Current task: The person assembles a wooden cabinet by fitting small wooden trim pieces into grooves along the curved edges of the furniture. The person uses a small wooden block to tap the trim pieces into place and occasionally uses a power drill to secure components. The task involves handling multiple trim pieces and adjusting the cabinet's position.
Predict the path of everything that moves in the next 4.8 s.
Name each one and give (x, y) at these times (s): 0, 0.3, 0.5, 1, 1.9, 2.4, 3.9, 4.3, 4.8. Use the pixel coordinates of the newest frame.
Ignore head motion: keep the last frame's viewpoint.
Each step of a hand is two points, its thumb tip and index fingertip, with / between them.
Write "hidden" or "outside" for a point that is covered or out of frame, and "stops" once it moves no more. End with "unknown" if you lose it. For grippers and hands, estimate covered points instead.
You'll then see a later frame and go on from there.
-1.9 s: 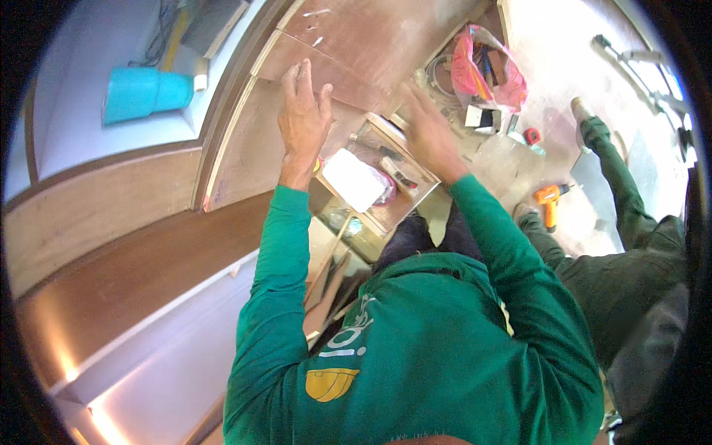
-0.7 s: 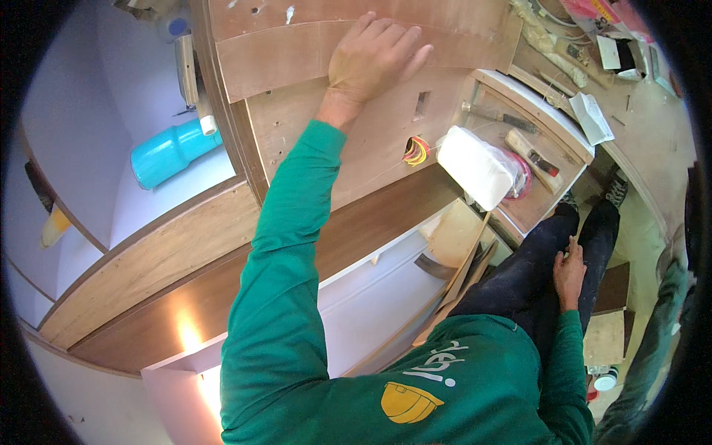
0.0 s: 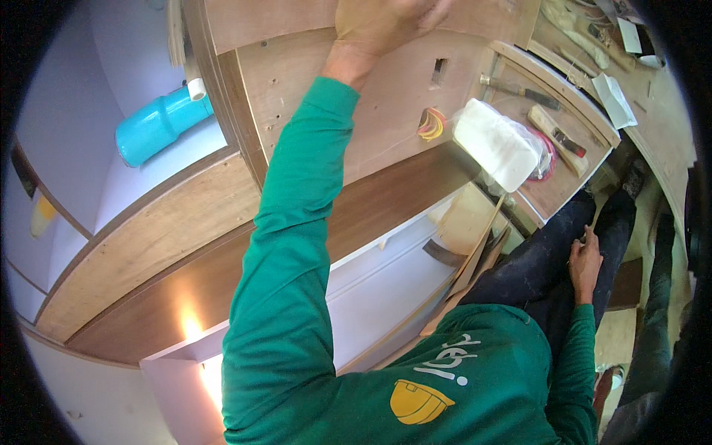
left hand: outside (441, 0)/outside (447, 3)/outside (376, 5)/outside (174, 148)/(149, 147) (225, 109)/(212, 109) (311, 24)/(318, 43) (300, 28)/(319, 42) (295, 29)/(321, 44)
right hand: (579, 242)/(588, 226) (578, 237)/(586, 220) (585, 237)/(592, 222) (587, 231)/(596, 217) (598, 231)/(603, 220) (598, 230)/(604, 216) (584, 228)/(591, 214) (584, 228)/(591, 213) (595, 226)/(601, 213)

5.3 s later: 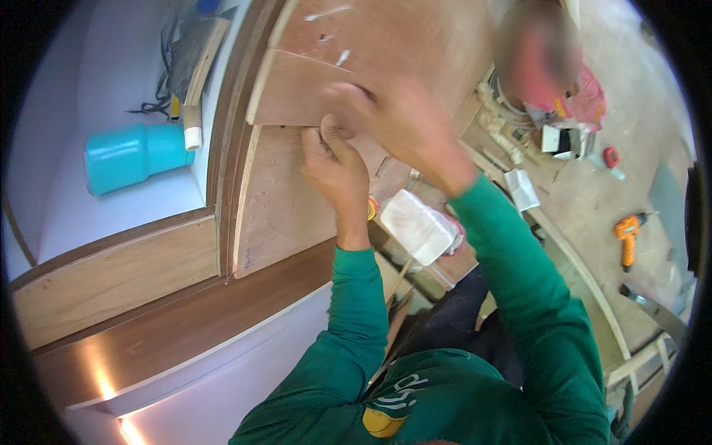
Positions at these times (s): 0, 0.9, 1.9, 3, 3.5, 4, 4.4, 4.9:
left hand: (331, 116)/(337, 129) (341, 110)/(342, 134) (375, 137)/(349, 149) (459, 299)/(466, 302) (484, 314)/(489, 310) (459, 312)/(461, 307) (457, 320)/(459, 313) (488, 351)/(482, 349)
right hand: (351, 92)/(351, 94) (366, 107)/(379, 108) (564, 256)/(567, 260) (573, 262)/(574, 262) (594, 276)/(593, 268) (573, 281)/(575, 279) (570, 320)/(572, 319) (612, 280)/(626, 271)

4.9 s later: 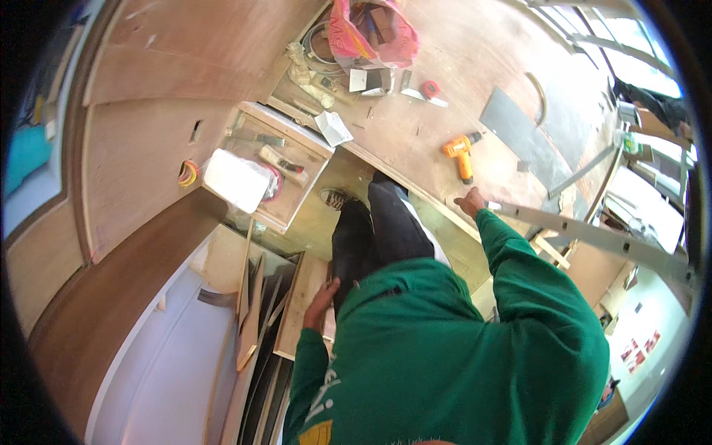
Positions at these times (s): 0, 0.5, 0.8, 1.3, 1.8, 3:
orange cordless drill: (461, 152) (468, 153) (473, 102) (477, 89) (458, 90) (458, 152)
folded white paper sheet: (333, 128) (333, 128) (333, 128) (333, 128) (333, 128) (369, 209)
left hand: (339, 279)/(338, 281) (366, 236)/(341, 242) (347, 222)/(326, 224) (349, 214)/(334, 220) (355, 210)/(339, 221) (368, 221)/(344, 227)
right hand: (454, 196)/(469, 187) (466, 163)/(478, 161) (469, 111)/(476, 106) (468, 101)/(467, 95) (457, 112)/(458, 107) (354, 217)/(356, 211)

